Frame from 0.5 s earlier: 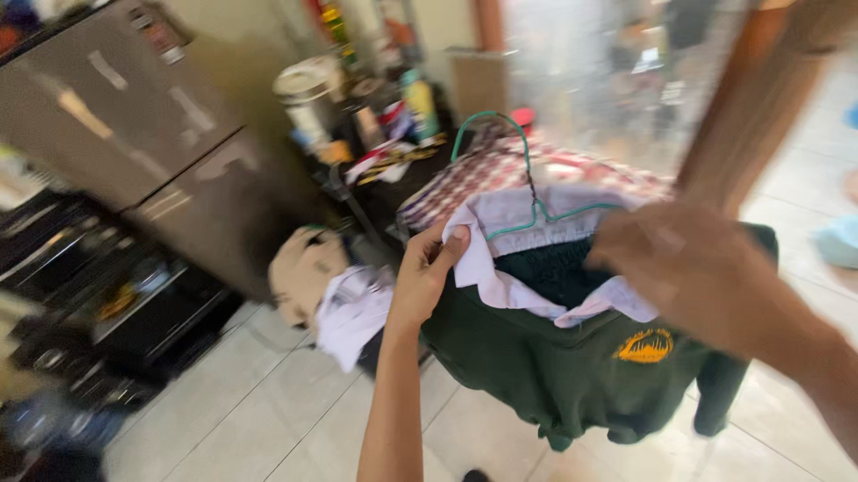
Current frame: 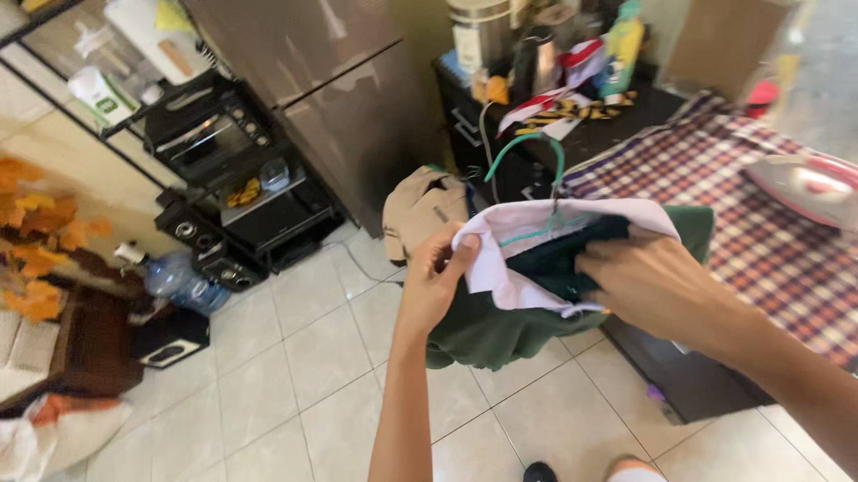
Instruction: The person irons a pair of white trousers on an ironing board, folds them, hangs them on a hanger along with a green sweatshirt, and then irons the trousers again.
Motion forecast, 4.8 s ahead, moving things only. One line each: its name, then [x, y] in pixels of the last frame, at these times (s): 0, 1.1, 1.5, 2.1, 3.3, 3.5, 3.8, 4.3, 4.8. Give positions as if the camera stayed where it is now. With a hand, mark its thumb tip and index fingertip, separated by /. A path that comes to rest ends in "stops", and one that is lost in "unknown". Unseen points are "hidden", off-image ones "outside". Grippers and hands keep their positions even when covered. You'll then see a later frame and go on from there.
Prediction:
green collared sweatshirt on hanger: [536, 288] [278, 206] [286, 177] [393, 188] [405, 192] stops
white garment with dark trim: [458, 255] [458, 255] [458, 255] [458, 255] [451, 248] [448, 235] [471, 220] [542, 197] [566, 101]
left hand: [479, 238]/[487, 246] [198, 159]/[213, 170] [281, 130]/[270, 137] [407, 155]/[403, 151] [404, 234]/[410, 235] [412, 232]/[418, 234] [423, 210]/[434, 218] [504, 134]/[529, 144] [593, 76]/[610, 75]
right hand: [594, 298]/[585, 261] [494, 107]/[476, 103] [488, 131]/[478, 131] [500, 191]/[490, 191] [479, 215]/[475, 226] [493, 202]/[483, 216] [531, 176]/[516, 187] [617, 180]/[614, 206] [616, 158]/[644, 116]

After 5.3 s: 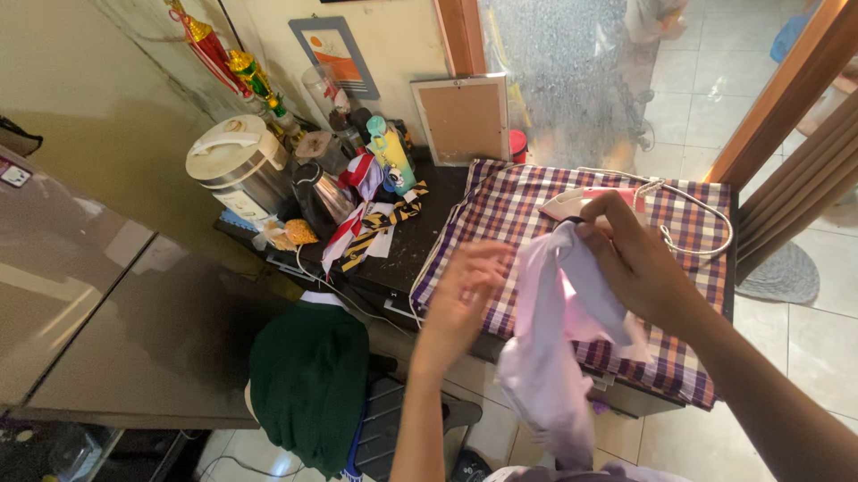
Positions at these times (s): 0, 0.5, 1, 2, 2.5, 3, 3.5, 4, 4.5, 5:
white garment with dark trim: [556, 328] [605, 330] [547, 296] [563, 288] [553, 310] [554, 314] [545, 308] [546, 318] [549, 307] [543, 310]
pink and white iron: [583, 205] [583, 205] [583, 205] [583, 205] [583, 205] [583, 205] [600, 248] [606, 308] [604, 303] [590, 293]
left hand: [505, 279]/[503, 247] [518, 315]/[516, 289] [416, 264]/[407, 259] [483, 222]/[474, 226] [486, 245]/[479, 243] [484, 249]/[479, 247] [485, 249]/[477, 250] [471, 263]/[462, 267] [467, 256]/[459, 258] [464, 257]/[458, 259]
right hand: [583, 235]/[583, 227] [601, 262]/[591, 264] [655, 244]/[651, 236] [640, 263]/[644, 266] [614, 279]/[624, 280] [581, 211]/[588, 188] [563, 221]/[582, 213] [562, 272]/[583, 265] [556, 267]/[578, 259] [543, 256]/[571, 253]

